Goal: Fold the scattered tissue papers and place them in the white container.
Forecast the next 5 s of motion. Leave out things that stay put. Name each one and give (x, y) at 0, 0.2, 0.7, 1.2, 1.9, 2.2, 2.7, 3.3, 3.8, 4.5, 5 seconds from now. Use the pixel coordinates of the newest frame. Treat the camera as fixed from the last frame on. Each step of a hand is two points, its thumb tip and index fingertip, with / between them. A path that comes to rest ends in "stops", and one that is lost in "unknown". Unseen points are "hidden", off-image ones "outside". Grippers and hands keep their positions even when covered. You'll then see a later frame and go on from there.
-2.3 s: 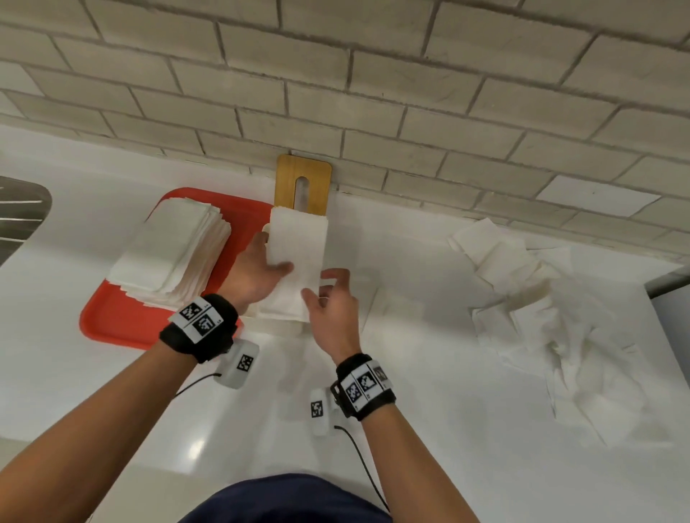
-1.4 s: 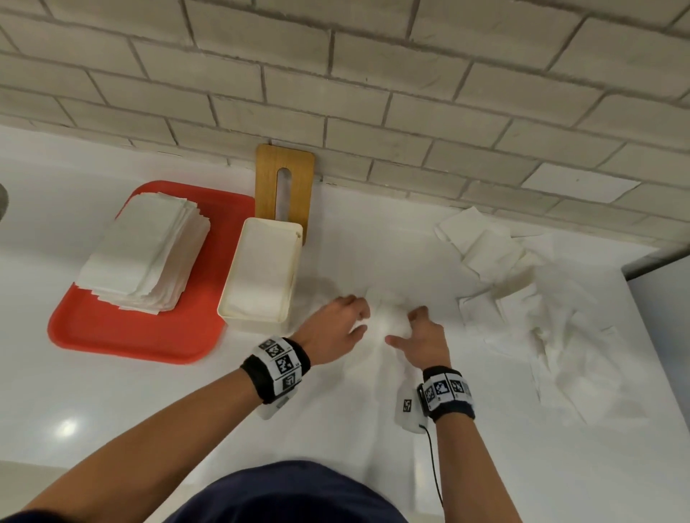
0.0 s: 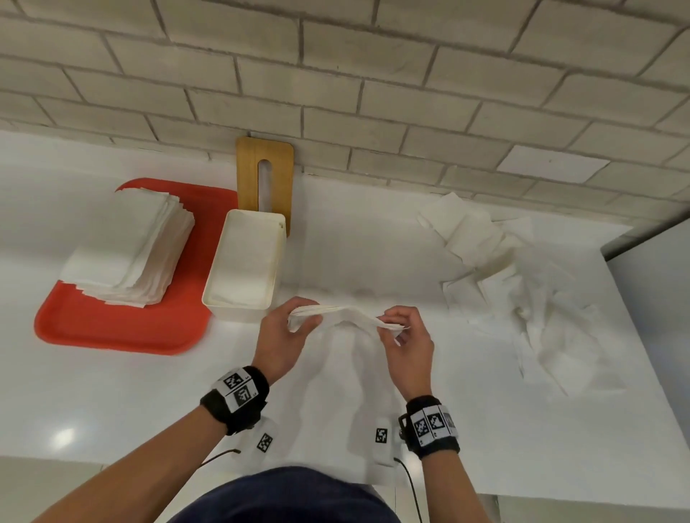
folded white tissue stack: (346, 317) (343, 328) (332, 324) (326, 327) (239, 226) (239, 251) (255, 262) (250, 268) stops
white tissue bunch: hidden hidden hidden hidden hidden hidden hidden hidden (503, 290) (488, 304) (448, 347)
white tissue sheet: hidden hidden hidden hidden hidden hidden hidden hidden (556, 311) (538, 316) (521, 326)
left hand: (321, 318)/(317, 310) (319, 332)/(312, 311) (307, 325)/(302, 306) (297, 329)/(307, 314) (232, 189)/(223, 154) (231, 234)/(237, 225) (263, 255)/(270, 235) (310, 272)/(311, 268) (488, 299)/(476, 284) (465, 291)/(449, 292) (444, 361)/(423, 341)
right hand: (381, 330)/(389, 317) (371, 344)/(385, 315) (366, 346)/(368, 308) (363, 345)/(354, 320) (256, 272)/(254, 260) (249, 284)/(255, 273) (208, 323)/(215, 302) (362, 329)/(356, 328) (524, 313)/(559, 303) (556, 323)/(566, 316) (527, 312)/(530, 314)

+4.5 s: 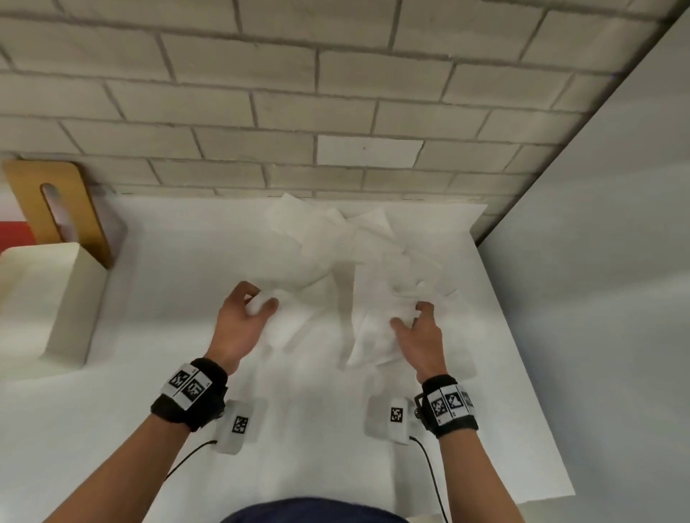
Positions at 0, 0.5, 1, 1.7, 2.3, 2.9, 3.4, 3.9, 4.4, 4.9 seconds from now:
white tissue bunch: (299, 311) (271, 365) (289, 375) (291, 359) (277, 368) (274, 358) (247, 349) (181, 355) outside (11, 295)
white tissue sheet: (377, 313) (354, 327) hidden hidden hidden hidden hidden hidden hidden hidden
left hand: (276, 300)/(263, 303) (271, 381)/(249, 362) (257, 352)/(275, 378) (239, 347)/(243, 359) (246, 349)/(255, 371) (248, 356)/(245, 348) (208, 364)/(207, 356) (136, 342)/(121, 326) outside (13, 355)/(63, 290)
right hand: (396, 318)/(409, 308) (361, 311)/(368, 312) (303, 355)/(310, 363) (302, 332)/(306, 336) (287, 366)/(282, 357) (284, 341)/(287, 337) (294, 351)/(287, 323) (239, 355)/(207, 331) (11, 332)/(2, 323) (8, 327)/(26, 308)

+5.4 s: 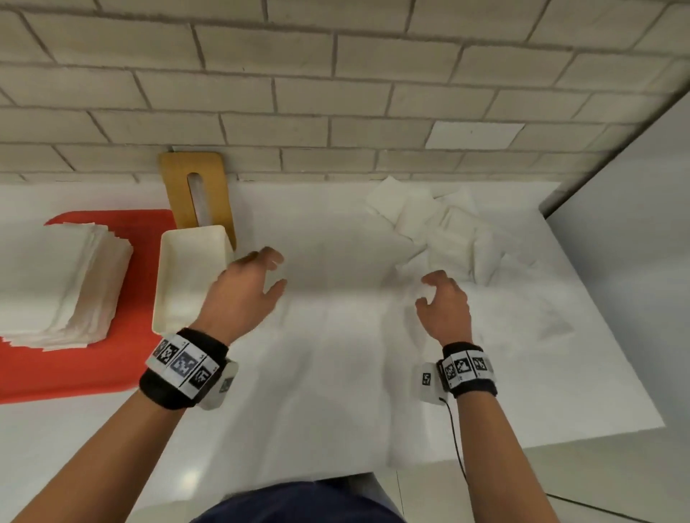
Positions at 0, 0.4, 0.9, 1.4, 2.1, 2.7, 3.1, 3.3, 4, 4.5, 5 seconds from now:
white tissue bunch: (447, 297) (459, 308) (429, 296) (397, 278) (430, 279) (419, 278) (412, 268) (425, 257) (440, 284) (408, 299) (407, 307)
white tissue sheet: hidden hidden (520, 326) (449, 336) (450, 288) hidden hidden hidden hidden hidden hidden
white tissue sheet: hidden hidden hidden (501, 273) (501, 273) (501, 273) (471, 273) (495, 299) hidden hidden hidden
white tissue sheet: hidden hidden hidden hidden hidden hidden hidden hidden (489, 304) (482, 328) hidden
left hand: (287, 282)/(282, 261) (377, 333)/(374, 323) (434, 310)/(416, 290) (388, 271)/(385, 263) (416, 262)/(432, 267) (411, 265)/(407, 260) (407, 259)/(405, 254) (419, 257)/(427, 264) (431, 256)/(431, 250) (402, 271)/(383, 262) (393, 258)/(399, 261)
right hand: (427, 302)/(426, 284) (455, 322)/(470, 299) (428, 289)/(427, 292) (459, 322)/(473, 311) (433, 272)/(447, 268) (464, 264)/(478, 246) (471, 277)/(467, 263) (471, 283)/(473, 278) (471, 289)/(478, 273) (473, 313)/(486, 316) (420, 267)/(428, 263)

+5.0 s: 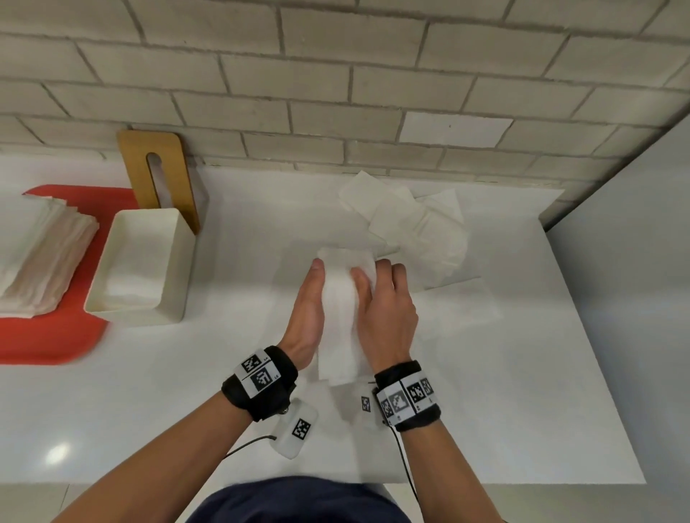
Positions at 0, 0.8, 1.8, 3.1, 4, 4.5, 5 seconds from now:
white tissue bunch: (344, 313) (115, 224) (138, 266) stops
white tissue bunch: hidden (325, 350) (371, 345) (382, 358) (427, 318) (421, 295) (394, 277)
white tissue sheet: (458, 305) (458, 305) (458, 305) (458, 305) (458, 305) (458, 305) (432, 308)
left hand: (323, 258)/(342, 262) (74, 213)/(46, 185) (283, 341)/(285, 344) (367, 363)/(365, 343) (405, 261)/(407, 271) (408, 271)/(398, 256) (377, 259)/(371, 259)
right hand: (356, 271)/(372, 267) (137, 265)/(131, 256) (377, 366)/(419, 343) (455, 373)/(448, 359) (425, 293)/(421, 298) (418, 281)/(423, 295) (459, 310)/(475, 312)

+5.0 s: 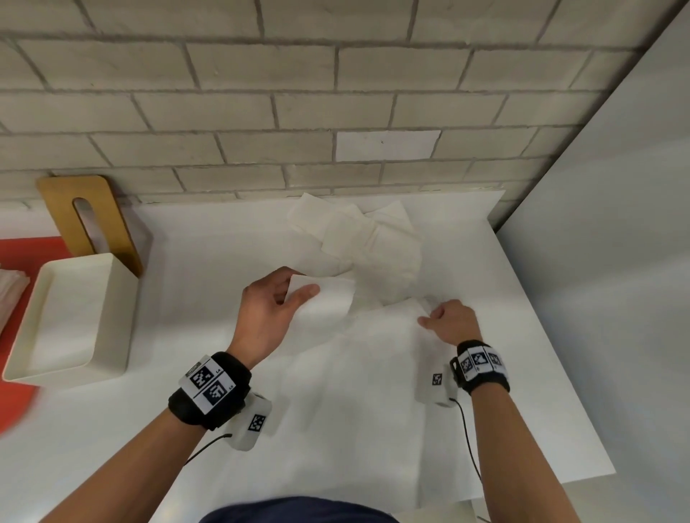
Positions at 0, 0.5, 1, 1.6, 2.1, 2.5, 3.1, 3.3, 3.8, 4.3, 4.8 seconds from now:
white tissue bunch: (321, 304) (328, 297) (320, 308) (319, 288) (324, 295) (316, 299) (279, 302) (282, 308) (287, 275) (297, 308) (280, 304)
white tissue sheet: (394, 321) (357, 358) (329, 302) hidden hidden hidden hidden hidden hidden hidden hidden
white tissue sheet: hidden hidden hidden (391, 243) (391, 243) (391, 243) (377, 249) (383, 261) (316, 311) (300, 302) (317, 331)
left hand: (315, 284)/(310, 284) (313, 279)/(295, 299) (303, 275)/(303, 303) (296, 261)/(304, 279) (293, 271)/(316, 269) (283, 260)/(314, 264) (262, 277)/(269, 276) (265, 276)/(273, 276) (268, 258)/(300, 269) (249, 274)/(291, 266) (255, 273)/(292, 281)
right hand: (418, 321)/(434, 320) (357, 383)/(355, 351) (334, 318)/(346, 272) (315, 290)/(351, 269) (334, 283)/(349, 262) (320, 281)/(340, 262) (389, 259)/(387, 245) (409, 259)/(394, 256) (335, 271)/(335, 284) (336, 275)/(341, 284) (342, 281)/(345, 291)

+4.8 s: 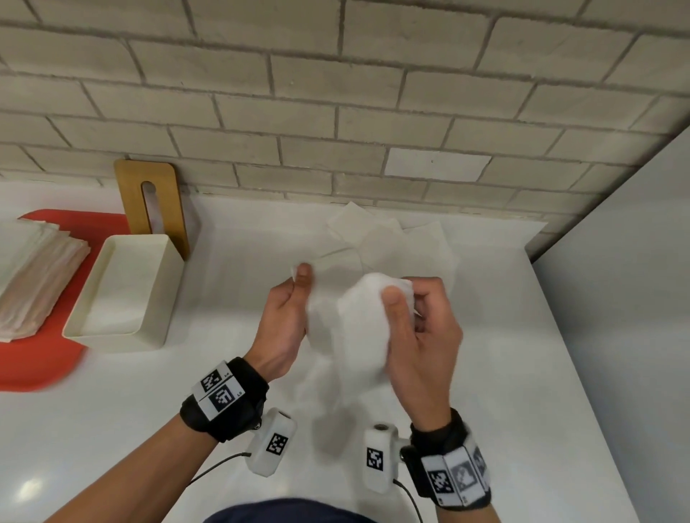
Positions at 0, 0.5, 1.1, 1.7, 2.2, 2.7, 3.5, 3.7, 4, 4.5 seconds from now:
white tissue bunch: (323, 302) (328, 293) (292, 356) (87, 259) (120, 271) (118, 291) stops
white tissue sheet: hidden hidden (366, 309) (366, 309) (366, 309) (360, 304) (293, 347) (278, 334) (280, 323) (278, 309)
left hand: (304, 269)/(337, 282) (324, 290)/(330, 277) (269, 357)/(267, 347) (61, 250)/(31, 212) (121, 319)/(147, 269) (169, 284)/(172, 269) (279, 337)/(274, 340) (257, 301)/(260, 313) (267, 279)/(278, 296) (271, 280)/(283, 270)
right hand: (392, 286)/(393, 297) (330, 293)/(362, 267) (329, 367)/(326, 341) (113, 298)/(107, 291) (122, 301)/(125, 291) (344, 316)/(365, 304) (301, 351)/(300, 341) (312, 328)/(307, 311) (290, 315)/(291, 290) (283, 313)/(289, 306)

